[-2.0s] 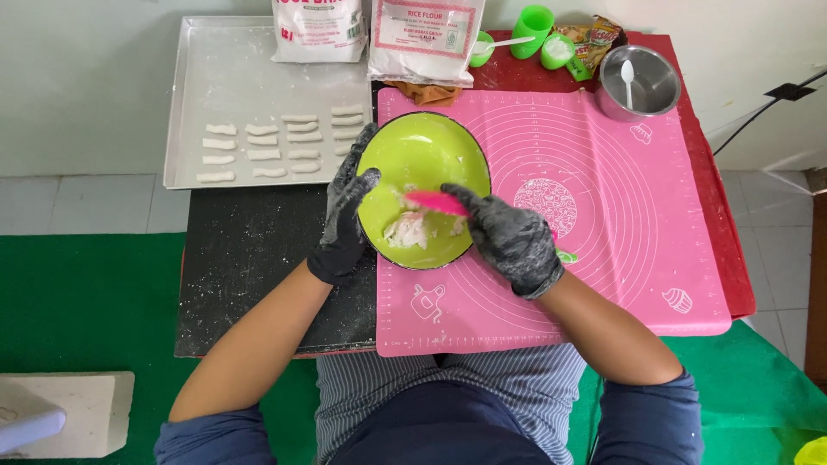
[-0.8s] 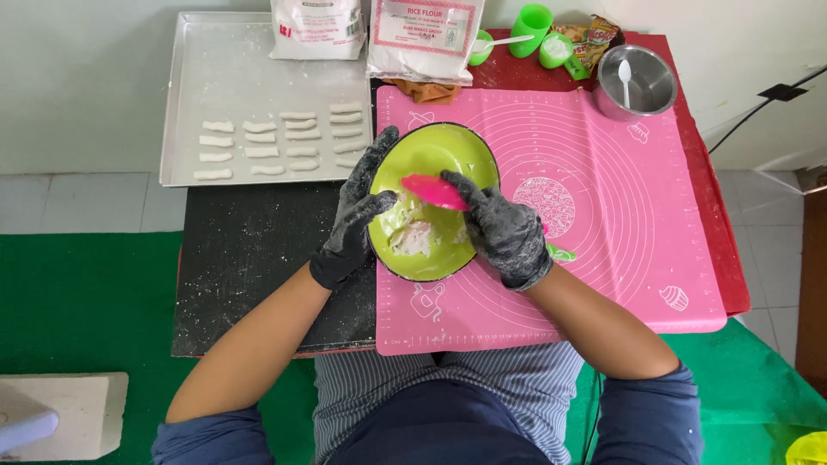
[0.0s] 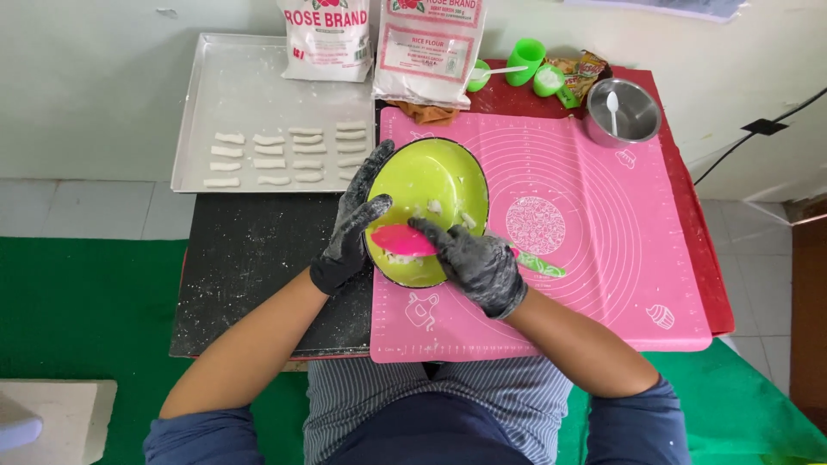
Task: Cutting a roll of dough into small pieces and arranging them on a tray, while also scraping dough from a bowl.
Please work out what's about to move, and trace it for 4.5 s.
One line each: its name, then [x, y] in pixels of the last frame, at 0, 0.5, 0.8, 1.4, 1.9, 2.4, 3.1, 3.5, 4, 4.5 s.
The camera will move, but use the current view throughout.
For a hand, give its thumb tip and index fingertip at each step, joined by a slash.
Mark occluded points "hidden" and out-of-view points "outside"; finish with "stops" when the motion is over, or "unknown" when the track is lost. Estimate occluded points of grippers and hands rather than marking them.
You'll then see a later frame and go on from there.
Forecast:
lime green bowl with black rim: [426, 212] [427, 209] [420, 207] [418, 197] [416, 199] stops
pink plastic rice paddle: [421, 243] [415, 234] [433, 172] [415, 226] [446, 204] [442, 173] [449, 166] [472, 217] [464, 177] [469, 231]
left hand: [382, 187]/[397, 153] [379, 185]/[380, 146] [372, 174]/[375, 140] [369, 179]/[371, 135] [377, 198]/[372, 140] [376, 203]/[374, 139] [380, 205]/[379, 142] [385, 208]/[380, 144] [386, 214]/[383, 146] [391, 214]/[384, 150]
right hand: [447, 248]/[419, 213] [445, 238]/[416, 205] [460, 193]/[440, 161] [455, 234]/[420, 201] [467, 222]/[455, 183] [461, 196]/[446, 157] [476, 188]/[461, 155] [500, 238]/[483, 203] [486, 203]/[477, 163] [488, 250]/[480, 216]

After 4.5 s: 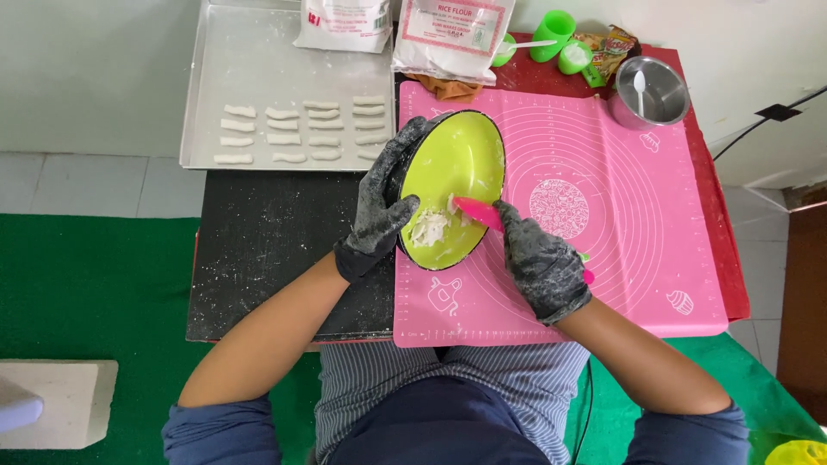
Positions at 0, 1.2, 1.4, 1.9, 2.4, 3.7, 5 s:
pink plastic rice paddle: [492, 217] [485, 216] [482, 193] [490, 160] [496, 226] [445, 231] [470, 216]
left hand: [422, 198]/[415, 129] [429, 197]/[422, 131] [435, 206]/[427, 135] [432, 202]/[424, 134] [430, 205]/[424, 134] [415, 175]/[413, 123] [416, 168]/[425, 131]
right hand: [512, 237]/[505, 202] [515, 210]/[502, 188] [510, 191]/[501, 172] [513, 181]/[510, 144] [532, 240]/[509, 206] [467, 229]/[450, 212] [493, 223]/[472, 188]

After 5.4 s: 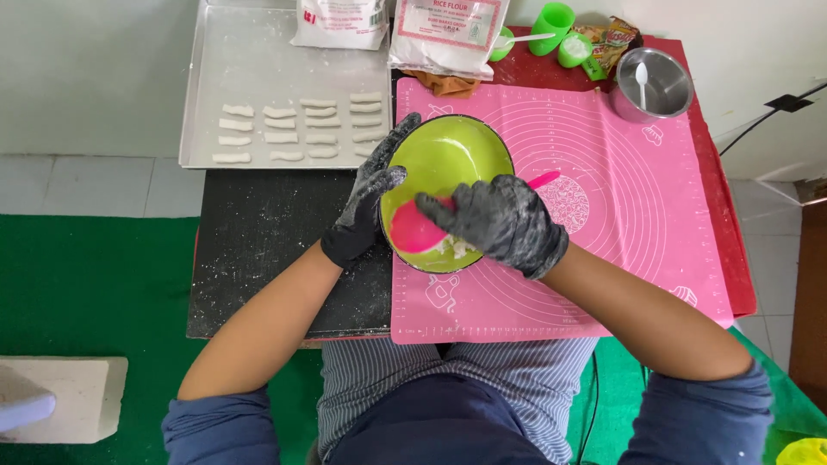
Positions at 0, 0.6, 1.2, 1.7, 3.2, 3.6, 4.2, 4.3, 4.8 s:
lime green bowl with black rim: [447, 192] [451, 196] [447, 197] [448, 202] [449, 199] [446, 198] [454, 201] [455, 203] [456, 208]
pink plastic rice paddle: [433, 220] [463, 239] [464, 229] [438, 226] [441, 234] [464, 160] [494, 226] [494, 233] [506, 236]
left hand: [415, 164]/[420, 121] [417, 176]/[424, 123] [415, 168]/[424, 125] [419, 169]/[429, 127] [428, 175]/[424, 119] [418, 172]/[418, 119] [432, 188]/[428, 127] [430, 189]/[427, 128] [439, 202]/[437, 134]
right hand: [467, 206]/[434, 197] [488, 225]/[463, 219] [480, 215]/[463, 210] [465, 213]/[444, 212] [461, 221]/[430, 220] [493, 168]/[459, 135] [521, 236]/[501, 198] [518, 230]/[498, 195] [492, 213]/[473, 195]

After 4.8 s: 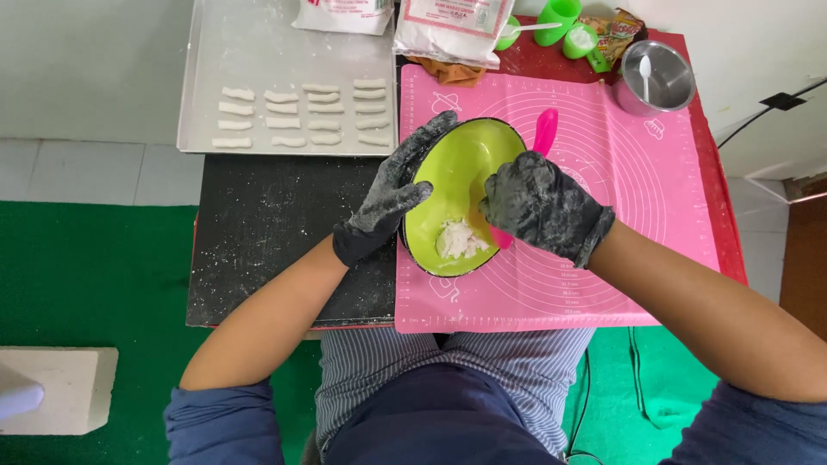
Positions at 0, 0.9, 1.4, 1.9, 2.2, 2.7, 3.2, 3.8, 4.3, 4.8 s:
pink plastic rice paddle: [507, 227] [499, 233] [513, 226] [502, 250] [517, 221] [491, 250] [478, 260] [480, 252] [488, 249] [483, 238]
left hand: [446, 189]/[445, 121] [443, 186]/[447, 121] [442, 193]/[449, 125] [447, 202]/[456, 134] [443, 207]/[450, 136] [445, 209]/[436, 144] [454, 214]/[441, 149] [440, 199]/[429, 137] [440, 199]/[432, 132] [442, 206]/[435, 137]
right hand: [493, 204]/[475, 185] [495, 220]/[477, 205] [504, 208]/[490, 195] [503, 227]/[488, 201] [544, 220]/[517, 198] [496, 262]/[497, 236] [478, 269]/[475, 247] [491, 264]/[484, 229] [506, 258]/[497, 217] [482, 254]/[488, 223]

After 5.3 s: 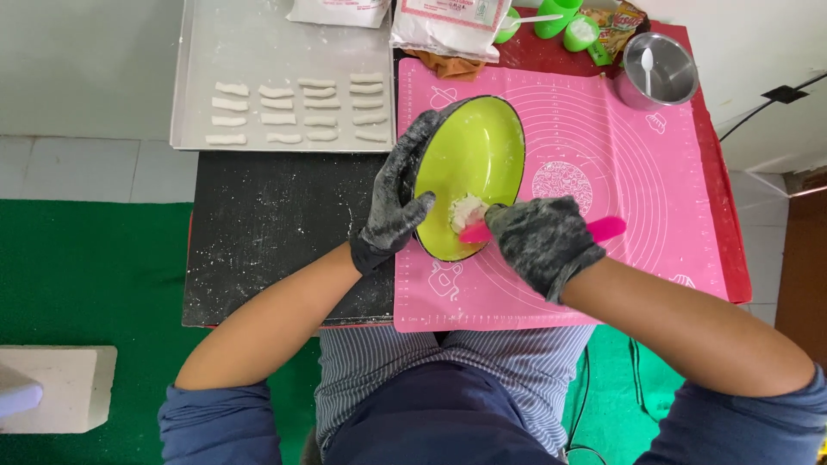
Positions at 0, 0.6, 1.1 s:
lime green bowl with black rim: [467, 177] [446, 162] [466, 197]
pink plastic rice paddle: [485, 232] [536, 203] [501, 207]
left hand: [435, 194]/[426, 120] [401, 177]/[388, 149] [428, 165]/[427, 115]
right hand: [481, 242]/[498, 225] [538, 215]/[535, 211] [523, 201]/[501, 168]

